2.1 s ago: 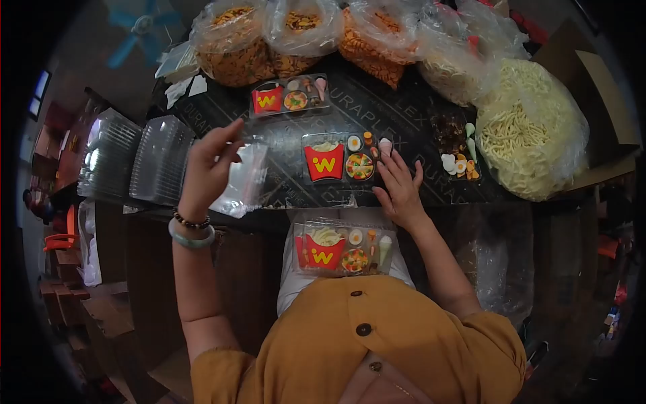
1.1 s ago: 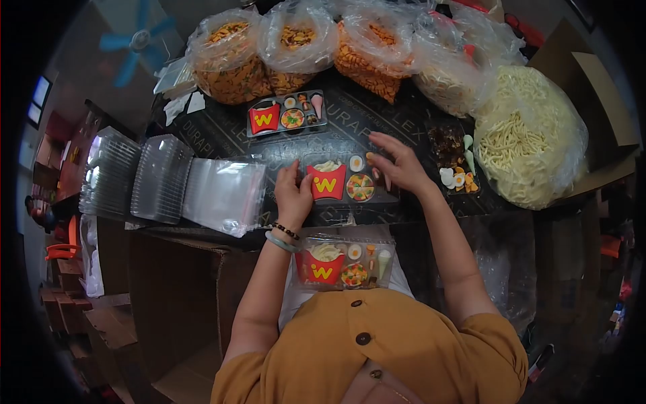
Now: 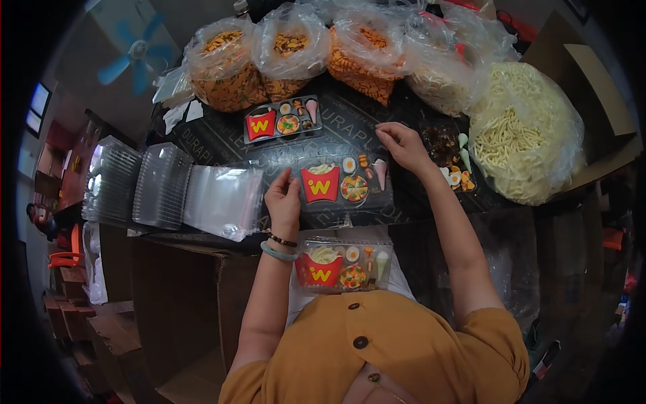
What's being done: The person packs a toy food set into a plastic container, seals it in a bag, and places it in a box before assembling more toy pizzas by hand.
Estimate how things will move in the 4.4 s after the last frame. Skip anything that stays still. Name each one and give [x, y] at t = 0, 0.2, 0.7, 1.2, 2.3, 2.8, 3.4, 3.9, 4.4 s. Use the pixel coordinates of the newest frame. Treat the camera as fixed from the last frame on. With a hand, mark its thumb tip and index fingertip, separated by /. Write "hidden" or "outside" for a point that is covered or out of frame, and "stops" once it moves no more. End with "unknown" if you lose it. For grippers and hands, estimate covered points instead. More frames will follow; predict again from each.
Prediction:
clear tray of toy food: [344, 181] [346, 180] [346, 179] [339, 178] [319, 181] [318, 178] [278, 206] [271, 197] [250, 213]
clear plastic lid: [344, 183] [345, 180] [341, 181] [332, 182] [312, 186] [310, 182] [269, 210] [264, 200] [240, 220]
clear plastic bag: [223, 200] [223, 200] [223, 200] [219, 200] [217, 202] [214, 202] [215, 199] [219, 199] [237, 216]
left hand: [298, 180]/[291, 169] [304, 176]/[292, 166] [299, 185]/[292, 176] [255, 214]/[249, 208] [239, 220]/[243, 195] [219, 216]/[230, 198] [227, 215]/[225, 189] [245, 235]/[250, 193] [272, 257]/[296, 218]
right hand: [378, 138]/[377, 135] [355, 210]/[346, 158] [329, 215]/[317, 171] [322, 215]/[312, 170] [303, 217]/[291, 175] [302, 213]/[289, 172] [268, 236]/[242, 202] [286, 201]/[300, 159] [282, 203]/[278, 195]

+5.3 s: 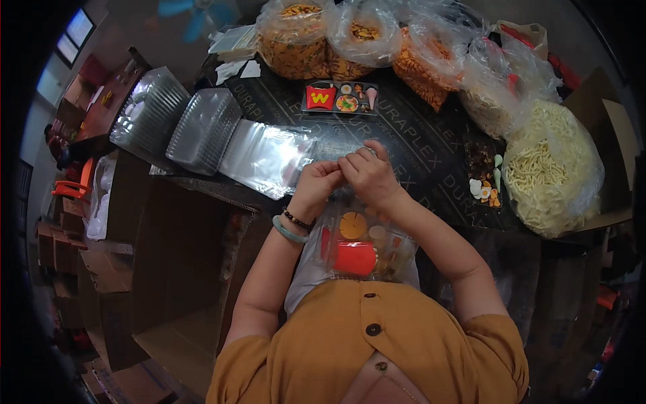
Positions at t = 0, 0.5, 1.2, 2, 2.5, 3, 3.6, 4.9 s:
clear tray of toy food: [355, 234] [359, 235] [358, 243] [379, 252] stops
clear tray of toy food: [341, 98] [341, 98] [341, 98] [341, 98] [341, 98] [336, 98] [367, 148] [364, 153]
clear plastic lid: hidden hidden hidden hidden [205, 124] [207, 122] [208, 120] [365, 151]
clear plastic bag: [354, 227] [360, 230] [358, 243] [379, 250] stops
left hand: [343, 170]/[349, 166] [340, 170]/[345, 167] [342, 206]/[342, 208] [360, 217]/[356, 199] [199, 133]/[196, 139] [202, 133]/[200, 140] [194, 140]/[196, 133] [335, 140]/[327, 130]
right hand: [351, 172]/[345, 163] [438, 150]/[434, 148] [393, 223]/[398, 221] [490, 273]/[497, 283] [367, 124]/[368, 109] [341, 118]/[346, 79] [379, 172]/[388, 124] [378, 182]/[367, 132]

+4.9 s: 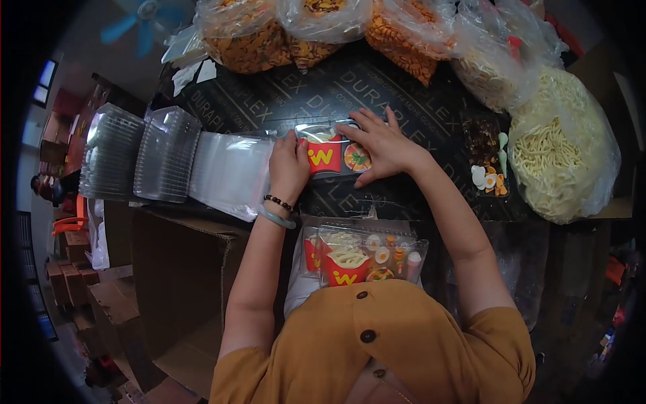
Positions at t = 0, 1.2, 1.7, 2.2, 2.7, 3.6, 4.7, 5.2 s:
clear tray of toy food: [341, 150] [342, 154] [321, 169] [313, 181] [291, 172] [289, 165] [290, 175] [293, 184]
clear plastic lid: [341, 149] [343, 153] [322, 169] [314, 181] [291, 172] [289, 165] [290, 175] [294, 184]
left hand: [304, 142]/[293, 130] [259, 204]/[268, 174] [234, 185]/[228, 174] [227, 186]/[224, 172] [249, 209]/[247, 172] [255, 196]/[266, 162] [256, 214]/[265, 177] [267, 213]/[273, 171]
right hand: [361, 185]/[340, 127] [329, 189]/[322, 134] [320, 205]/[294, 153] [320, 218]/[288, 167] [281, 205]/[259, 159] [281, 198]/[271, 142] [283, 206]/[272, 154] [338, 188]/[353, 145]

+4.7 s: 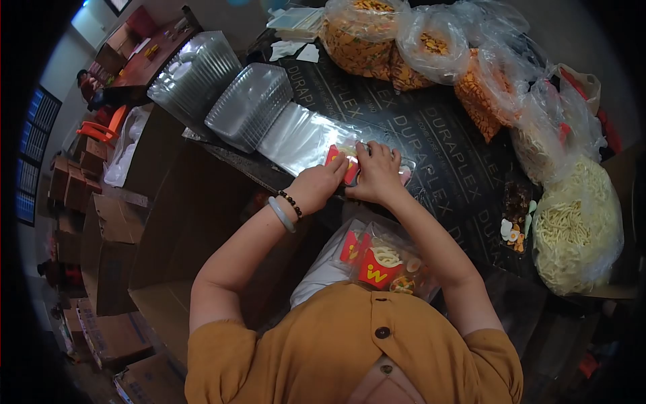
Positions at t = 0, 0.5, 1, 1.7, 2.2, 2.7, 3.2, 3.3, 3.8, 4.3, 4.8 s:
clear tray of toy food: [367, 169] [367, 178] [336, 166] [398, 244] [392, 250] [394, 251] [405, 247] [404, 247] [406, 248] [400, 259] [418, 278]
clear plastic lid: [367, 169] [367, 178] [336, 166] hidden hidden hidden hidden hidden hidden hidden hidden
clear plastic bag: [308, 142] [309, 146] [331, 163] [400, 238] [393, 244] [396, 244] [406, 243] [406, 244] [406, 248] [400, 259] [418, 278]
left hand: [324, 189]/[346, 162] [334, 192]/[356, 159] [370, 218]/[405, 190] [395, 176]/[402, 172] [380, 173]/[390, 169] [389, 185]/[399, 177] [391, 181]/[399, 176] [388, 181]/[395, 174] [380, 199]/[386, 197] [399, 225]/[398, 215] [417, 325]/[431, 300]
right hand: [349, 192]/[358, 146] [400, 196]/[423, 167] [371, 182]/[367, 175] [447, 184]/[454, 179] [398, 186]/[396, 176] [391, 176]/[391, 168] [474, 188]/[478, 183] [470, 198]/[480, 189] [447, 223]/[446, 217] [444, 244]/[439, 243] [511, 327]/[512, 330]

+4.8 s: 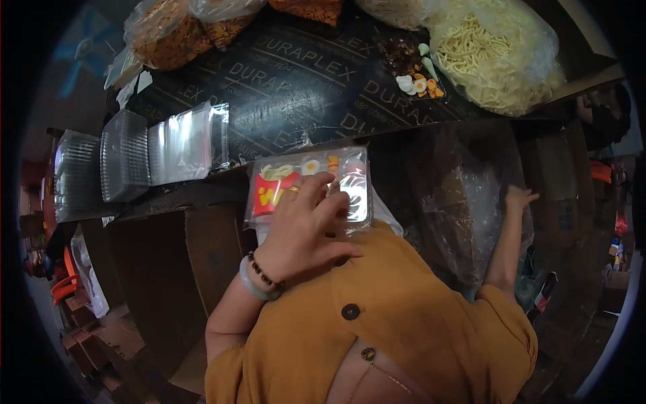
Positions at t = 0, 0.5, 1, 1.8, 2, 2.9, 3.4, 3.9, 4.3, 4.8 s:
clear tray of toy food: [309, 189] [300, 195] [300, 216] [184, 219] [134, 244] [164, 266] [150, 273] [181, 281] [240, 276] [246, 271]
clear plastic bag: [309, 189] [300, 195] [300, 216] [184, 219] [134, 244] [164, 266] [150, 273] [181, 281] [240, 276] [246, 271]
stack of bagged toy food sets: [311, 197] [302, 196] [299, 211] [185, 207] [137, 231] [165, 263] [149, 268] [182, 281] [240, 276] [245, 271]
left hand: [352, 237]/[342, 202] [254, 193]/[241, 187] [268, 226]/[246, 201] [159, 255]/[145, 220] [126, 271]/[120, 242] [154, 288]/[155, 274] [140, 306]/[141, 266] [173, 290]/[168, 281] [231, 279]/[222, 273] [227, 268]/[225, 266]
right hand: [494, 174]/[498, 176] [344, 168]/[349, 147] [326, 198]/[326, 158] [188, 198]/[182, 139] [125, 225]/[122, 194] [147, 255]/[144, 241] [143, 266]/[138, 236] [157, 179]/[154, 162] [163, 187]/[155, 166] [180, 178]/[163, 154]

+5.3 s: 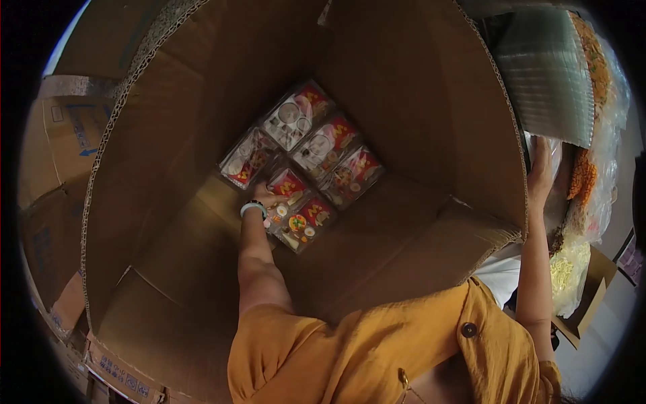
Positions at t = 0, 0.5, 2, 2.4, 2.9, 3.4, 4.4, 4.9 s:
clear tray of toy food: [281, 194] [275, 194] [437, 301] [437, 301] [437, 301] hidden hidden hidden
clear plastic bag: [281, 194] [275, 194] [437, 301] [437, 301] [437, 301] hidden hidden hidden
stack of bagged toy food sets: [281, 194] [275, 194] [437, 301] [437, 301] [437, 301] hidden hidden hidden
bunch of empty clear trays: hidden hidden hidden hidden hidden hidden [580, 244] [575, 229]
left hand: [288, 199]/[269, 176] [268, 196]/[246, 200] unknown
right hand: [511, 154]/[540, 132] [507, 154]/[539, 128] [600, 153]/[606, 139] unknown

